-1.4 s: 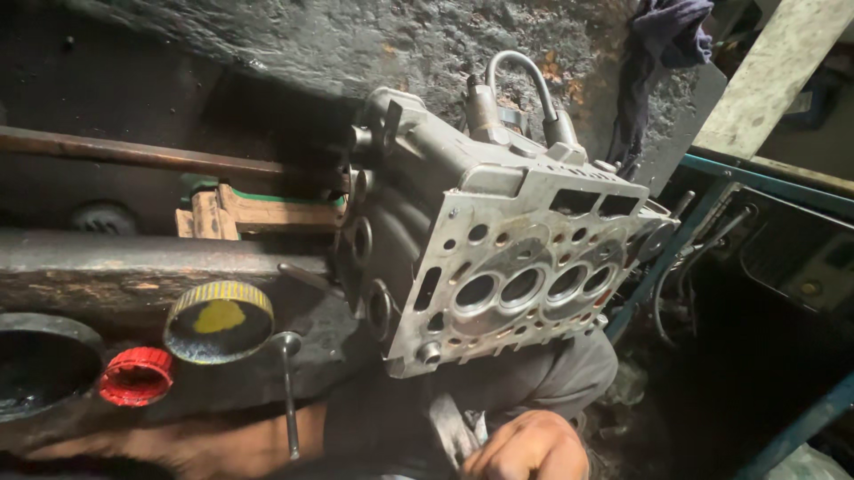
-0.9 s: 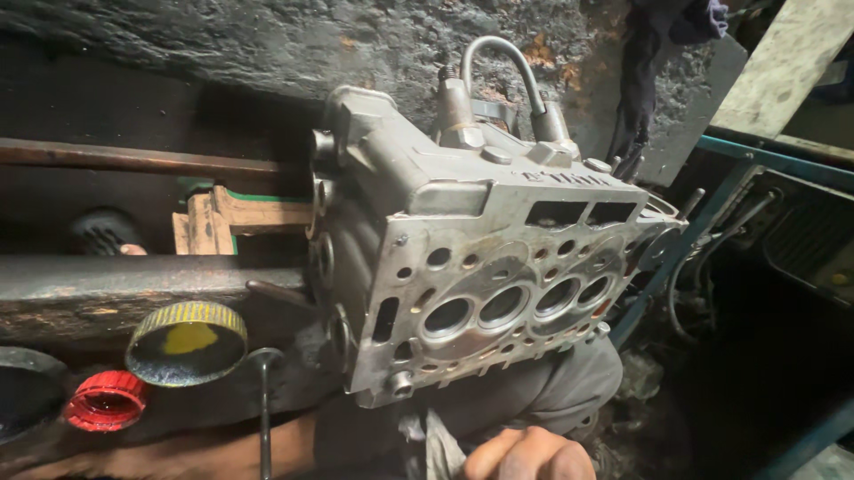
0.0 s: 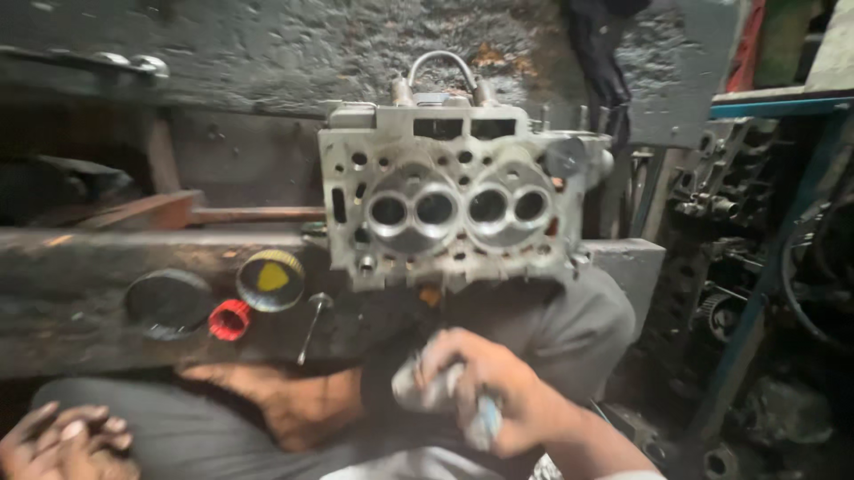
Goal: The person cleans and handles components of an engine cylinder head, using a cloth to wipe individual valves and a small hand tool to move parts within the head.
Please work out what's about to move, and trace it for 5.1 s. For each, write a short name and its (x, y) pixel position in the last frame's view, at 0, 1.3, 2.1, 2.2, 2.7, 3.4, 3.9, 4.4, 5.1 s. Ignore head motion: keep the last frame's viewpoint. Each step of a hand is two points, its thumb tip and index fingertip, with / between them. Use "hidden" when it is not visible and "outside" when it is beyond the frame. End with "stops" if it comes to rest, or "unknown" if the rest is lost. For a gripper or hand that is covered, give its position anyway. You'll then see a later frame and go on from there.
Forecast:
grey cloth rag: (438, 392) outside (453, 250) (451, 252) (456, 249) (486, 396) (431, 449) (481, 217) (440, 192)
left hand: (112, 418)/(96, 411) outside (326, 475)/(286, 448) (224, 465)/(161, 460) (136, 425)/(65, 458) (192, 462)/(139, 457) outside/(454, 450) (354, 462)/(324, 411) (321, 394)/(298, 369)
right hand: (462, 428)/(473, 413) outside/(432, 465) (474, 255)/(475, 245) (467, 257)/(472, 246) (464, 240)/(469, 241) (477, 376)/(466, 358) (424, 475)/(436, 428) (509, 282)/(498, 253) (480, 226)/(478, 228)

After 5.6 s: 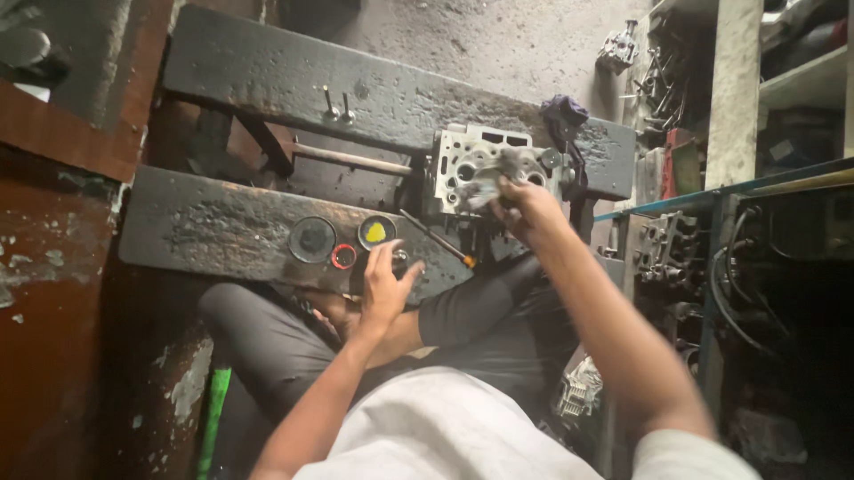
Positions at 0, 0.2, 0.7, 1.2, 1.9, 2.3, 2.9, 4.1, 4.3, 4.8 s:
grey cloth rag: (488, 183) (504, 237) (456, 302) (460, 313) (468, 317) (472, 324) (490, 157) (435, 307) (437, 321) (435, 305)
steel engine valve: (400, 257) (402, 260) (427, 276) (435, 268) (444, 279) (458, 288) (365, 254) (397, 276) (415, 292) (397, 290)
left hand: (420, 269)/(400, 244) (415, 256)/(407, 246) (423, 263)/(432, 245) (457, 276)/(433, 270) (446, 272)/(439, 263) (467, 280)/(451, 272) (349, 243)/(350, 229) (397, 282)/(402, 260) (410, 290)/(415, 276) (415, 294)/(391, 283)
right hand: (501, 182)/(499, 183) (527, 238)/(509, 224) (480, 313)/(452, 275) (476, 329)/(455, 285) (486, 321)/(489, 289) (482, 325)/(457, 278) (496, 179)/(494, 162) (451, 305)/(453, 282) (448, 316)/(456, 282) (447, 309)/(454, 281)

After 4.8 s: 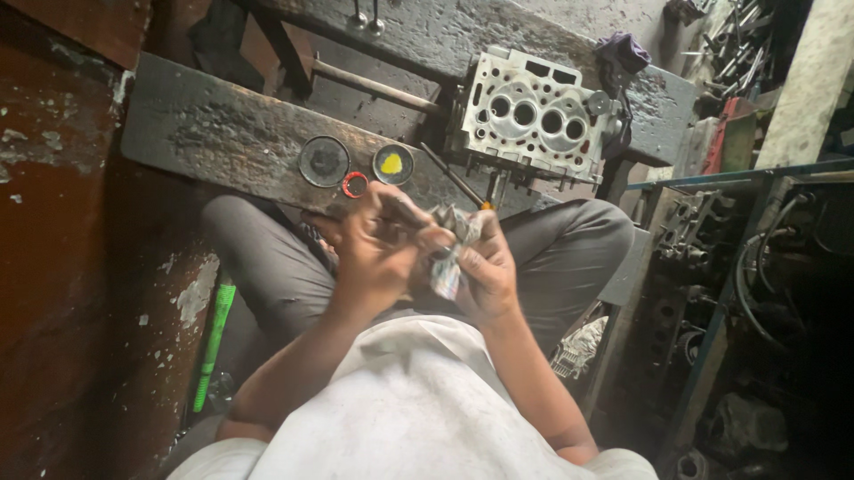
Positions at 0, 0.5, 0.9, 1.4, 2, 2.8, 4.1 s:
grey cloth rag: (451, 248) (417, 206) (468, 209) stops
steel engine valve: (416, 221) (231, 215) (210, 242) (203, 248) (207, 223) (375, 234) (390, 235)
left hand: (435, 228)/(411, 213) (234, 215)/(227, 211) (217, 237)/(201, 242) (210, 240)/(197, 249) (214, 221)/(205, 213) (396, 243)/(386, 232) (405, 245)/(400, 224)
right hand: (465, 252)/(476, 224) (418, 225)/(414, 196) (329, 230)/(326, 201) (310, 223)/(336, 181) (314, 203)/(316, 176) (431, 264)/(430, 239) (441, 270)/(441, 243)

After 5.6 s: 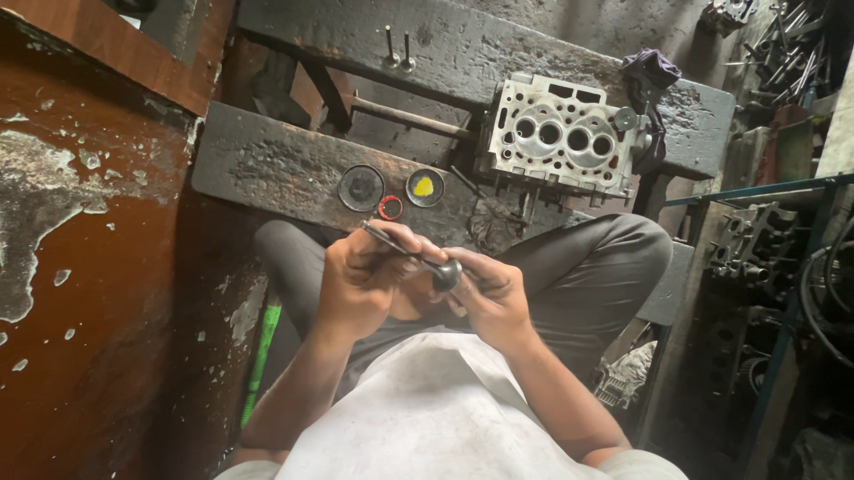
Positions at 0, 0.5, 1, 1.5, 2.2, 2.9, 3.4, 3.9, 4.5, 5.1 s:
grey cloth rag: (492, 224) (492, 224) (464, 237) (446, 240) (459, 232) stops
steel engine valve: (410, 252) (380, 245) (360, 245) (370, 239) (400, 246) (406, 249) (406, 259) (453, 261) (583, 142) (560, 137)
left hand: (416, 257)/(415, 244) (403, 247)/(382, 237) (379, 238)/(361, 234) (390, 237)/(369, 235) (416, 250)/(403, 241) (421, 256)/(408, 241) (412, 260)/(408, 244) (455, 266)/(459, 254) (304, 258)/(305, 254) (283, 265)/(292, 259)
right hand: (455, 280)/(446, 255) (470, 257)/(464, 233) (471, 240)/(473, 235) (461, 248)/(454, 220) (446, 272)/(438, 253) (450, 273)/(444, 252) (451, 274)/(431, 249) (475, 255)/(512, 197) (568, 147)/(601, 127) (552, 145)/(581, 121)

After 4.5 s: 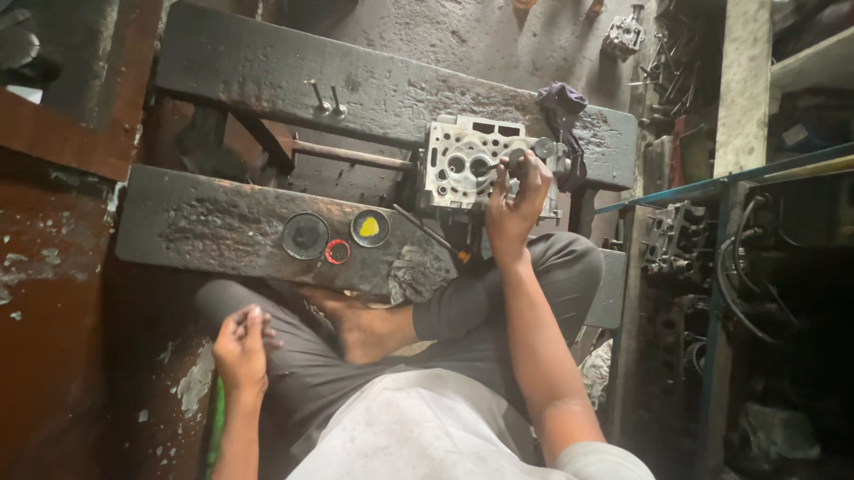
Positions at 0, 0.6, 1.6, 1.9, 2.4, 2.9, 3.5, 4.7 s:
steel engine valve: (516, 163) (494, 160) (474, 162) (474, 162) (474, 162) (474, 162) (474, 162) hidden
valve lapping stick with orange tip: (431, 233) (431, 233) (431, 233) (413, 225) (431, 249) (483, 151) (478, 145) (493, 150)
left hand: (255, 309)/(256, 303) (234, 318)/(244, 309) (231, 319)/(240, 309) (230, 319)/(238, 311) (234, 317)/(243, 309) (229, 316)/(238, 307) (302, 245)/(305, 237) unknown
right hand: (502, 170)/(527, 151) (487, 170)/(509, 147) (414, 281)/(415, 267) (441, 254)/(442, 240) (438, 250)/(442, 241) (479, 165)/(477, 157) (474, 168)/(477, 139) (512, 135)/(484, 124)

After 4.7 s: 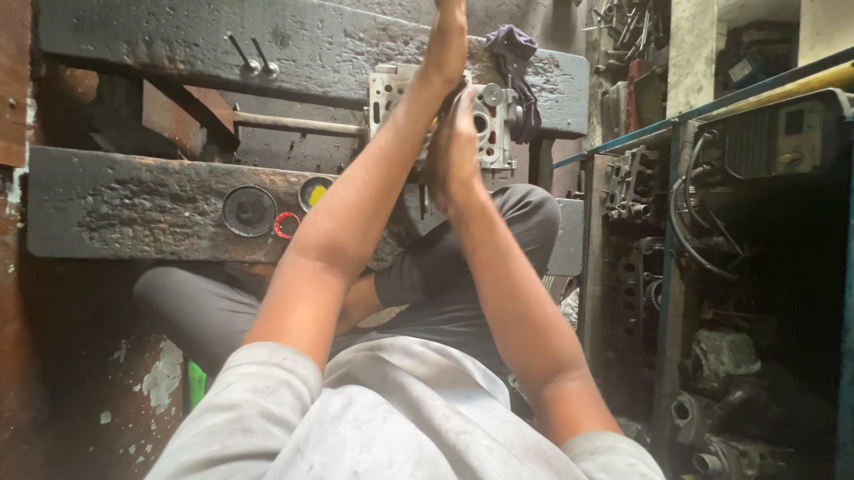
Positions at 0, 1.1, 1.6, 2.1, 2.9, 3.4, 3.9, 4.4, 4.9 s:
grey cloth rag: (387, 248) (387, 248) (387, 248) (387, 248) (387, 248) (387, 248) (360, 231) (344, 233) (335, 251)
steel engine valve: hidden (547, 48) (486, 202) (329, 247) (169, 326) (164, 328) (170, 303) (168, 291) (177, 315)
valve lapping stick with orange tip: (450, 104) (715, 78) (565, 166) (437, 214) (379, 196) (386, 204) stops
right hand: (471, 86)/(440, 75) (689, 83)/(684, 81) (558, 157)/(538, 167) (392, 207)/(391, 210) (395, 216)/(407, 209) (383, 199)/(398, 200) (376, 235)/(372, 223) (350, 232)/(353, 217) (343, 241)/(319, 204)

